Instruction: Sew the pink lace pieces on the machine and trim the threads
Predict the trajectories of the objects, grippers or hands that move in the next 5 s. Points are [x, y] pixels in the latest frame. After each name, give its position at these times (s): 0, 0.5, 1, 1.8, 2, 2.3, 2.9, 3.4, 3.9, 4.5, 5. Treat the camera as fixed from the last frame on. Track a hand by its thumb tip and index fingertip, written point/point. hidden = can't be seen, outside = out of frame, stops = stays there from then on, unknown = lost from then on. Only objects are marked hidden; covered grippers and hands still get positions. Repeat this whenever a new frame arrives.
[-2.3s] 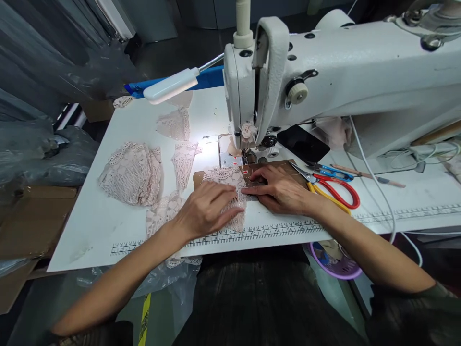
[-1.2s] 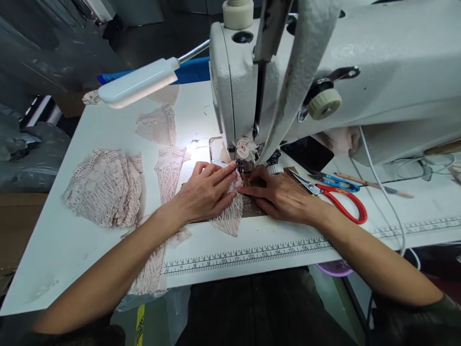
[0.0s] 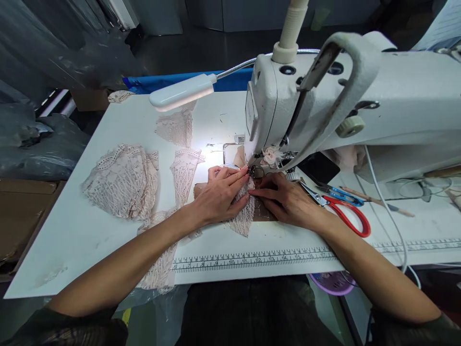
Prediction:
pink lace piece: [243, 205] [242, 206] [242, 204] [245, 198] [246, 197] [240, 193] [239, 185] [239, 186] [238, 181] stops
left hand: [248, 197]/[252, 180] [248, 198]/[250, 180] [247, 198]/[251, 188] [248, 189]/[249, 176] [248, 187]/[250, 173] [245, 178]/[246, 166] [242, 215]/[239, 210] [247, 210]/[243, 202] [244, 201]/[244, 201] [249, 209]/[249, 209] [248, 211]/[248, 210]
right hand: [262, 202]/[249, 195] [263, 203]/[249, 196] [263, 203]/[249, 194] [259, 196]/[251, 183] [259, 197]/[250, 184] [262, 198]/[251, 183] [304, 213]/[292, 198] [253, 213]/[252, 206] [263, 210]/[248, 206] [266, 218]/[250, 217] [268, 192]/[254, 182]

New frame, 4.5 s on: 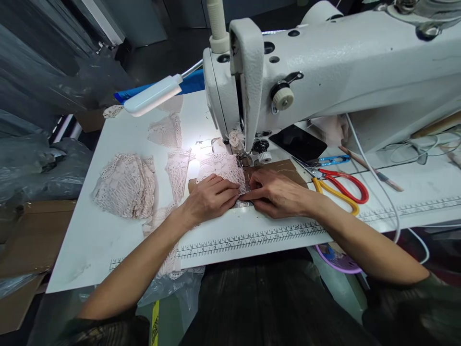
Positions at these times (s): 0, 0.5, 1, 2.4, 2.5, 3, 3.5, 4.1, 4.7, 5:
pink lace piece: [226, 169] [224, 171] [222, 168] [224, 164] [225, 165] [222, 164] [222, 164] [221, 163] [219, 159] [219, 157]
left hand: [238, 196]/[239, 196] [238, 197]/[238, 197] [239, 196]/[238, 197] [238, 188]/[238, 187] [238, 189]/[237, 190] [237, 188]/[239, 191] [238, 188]/[239, 190] [240, 197]/[240, 191] [237, 194]/[239, 188] [237, 190]/[239, 184]
right hand: [255, 201]/[241, 203] [256, 177]/[243, 171] [255, 183]/[241, 183] [257, 174]/[245, 168] [258, 174]/[245, 170] [256, 182]/[240, 177] [257, 182]/[240, 180] [256, 184]/[239, 182] [255, 185]/[239, 177] [254, 183]/[239, 173]

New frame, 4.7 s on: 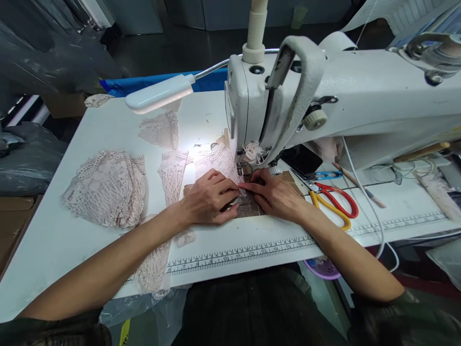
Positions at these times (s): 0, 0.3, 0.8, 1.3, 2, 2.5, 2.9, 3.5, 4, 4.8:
pink lace piece: [220, 165] [220, 163] [218, 161] [218, 159] [216, 157] stops
left hand: [239, 205]/[239, 198] [238, 200]/[240, 193] [236, 197]/[240, 187] [236, 197]/[238, 182] [238, 196]/[239, 177] stops
right hand: [255, 195]/[239, 186] [254, 193]/[239, 181] [253, 194]/[240, 185] [256, 193]/[241, 181] [264, 182]/[257, 178] [264, 175]/[259, 178] [263, 173]/[260, 175] [260, 176]/[258, 174] [255, 177]/[256, 174] [262, 164]/[261, 171]

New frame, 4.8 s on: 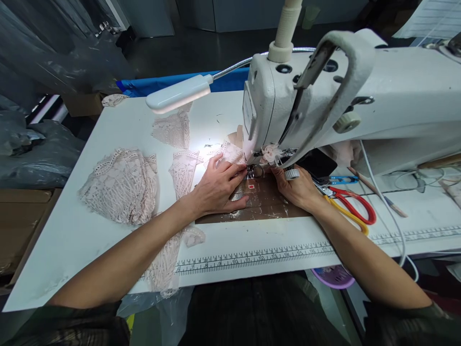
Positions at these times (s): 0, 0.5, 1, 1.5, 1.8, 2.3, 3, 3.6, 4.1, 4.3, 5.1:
pink lace piece: [230, 156] [228, 156] [225, 156] [221, 178] [218, 192] [212, 188] [208, 193] [208, 192] [231, 264] [241, 279] [234, 278]
blue thread snips: [340, 180] [340, 180] [340, 180] [340, 180] [336, 182] [272, 194] [244, 180] [242, 179] [306, 214] [299, 237] [254, 258]
beige fabric scrap: [236, 136] [236, 136] [236, 136] [229, 147] [225, 154] [224, 153] [210, 161] [208, 161] [263, 218] [267, 230] [262, 229]
right hand: [274, 165]/[272, 173] [266, 182]/[267, 176] [276, 178]/[271, 172] [309, 220]/[294, 210] [343, 188]/[328, 180] [277, 203]/[266, 191] [247, 186]/[247, 180] [241, 184]/[243, 181] [278, 220]/[272, 210] [296, 249]/[276, 242] [253, 258]/[260, 273]

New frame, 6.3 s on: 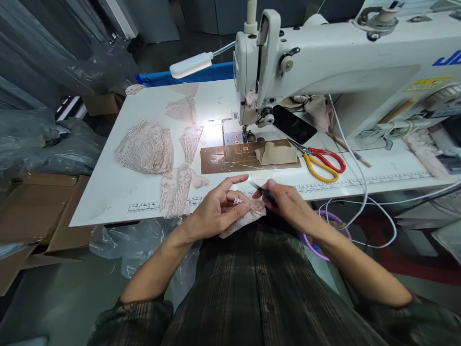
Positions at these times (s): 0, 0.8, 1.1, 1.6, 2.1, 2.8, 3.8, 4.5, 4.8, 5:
pink lace piece: [243, 211] [229, 191] [237, 180] [238, 180] [237, 179] [253, 173] [245, 235] [239, 224] [231, 240] [222, 252]
blue thread snips: [264, 193] [264, 187] [274, 168] [281, 162] [282, 163] [288, 155] [281, 221] [262, 204] [249, 220] [239, 228]
left hand: [253, 207]/[249, 179] [236, 171]/[227, 152] [222, 159]/[222, 145] [261, 173]/[266, 154] [259, 165]/[260, 149] [246, 169]/[251, 145] [262, 246]/[255, 225] [255, 216]/[254, 222] [248, 224]/[249, 225] [236, 232]/[237, 237]
right hand: [266, 182]/[260, 200] [247, 198]/[257, 194] [260, 178]/[264, 181] [267, 163]/[270, 174] [269, 163]/[265, 166] [277, 155]/[281, 167] [265, 232]/[275, 240] [264, 204]/[266, 228] [251, 215]/[263, 238] [240, 224]/[254, 242]

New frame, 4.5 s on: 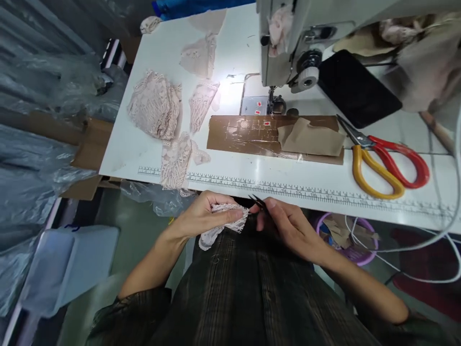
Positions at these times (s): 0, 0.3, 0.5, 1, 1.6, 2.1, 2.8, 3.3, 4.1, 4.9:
pink lace piece: [226, 218] [214, 232] [203, 239] [170, 231] [171, 227] [220, 255] [220, 267] [217, 254] [219, 245] [222, 251]
blue thread snips: [260, 204] [241, 216] [228, 220] [189, 218] [193, 215] [261, 248] [246, 254] [239, 238] [246, 236] [231, 239]
left hand: [245, 217]/[245, 220] [235, 223]/[239, 222] [221, 226]/[223, 229] [179, 221]/[186, 223] [181, 227]/[193, 225] [234, 262]/[234, 255] [243, 272]/[233, 271] [239, 261]/[229, 257] [221, 252]/[222, 241] [226, 251]/[226, 248]
right hand: [262, 206]/[257, 230] [244, 213]/[251, 239] [228, 218]/[240, 239] [186, 220]/[201, 229] [173, 228]/[194, 227] [242, 257]/[252, 261] [244, 257]/[258, 268] [238, 242]/[248, 247] [232, 244]/[243, 244] [232, 242]/[244, 253]

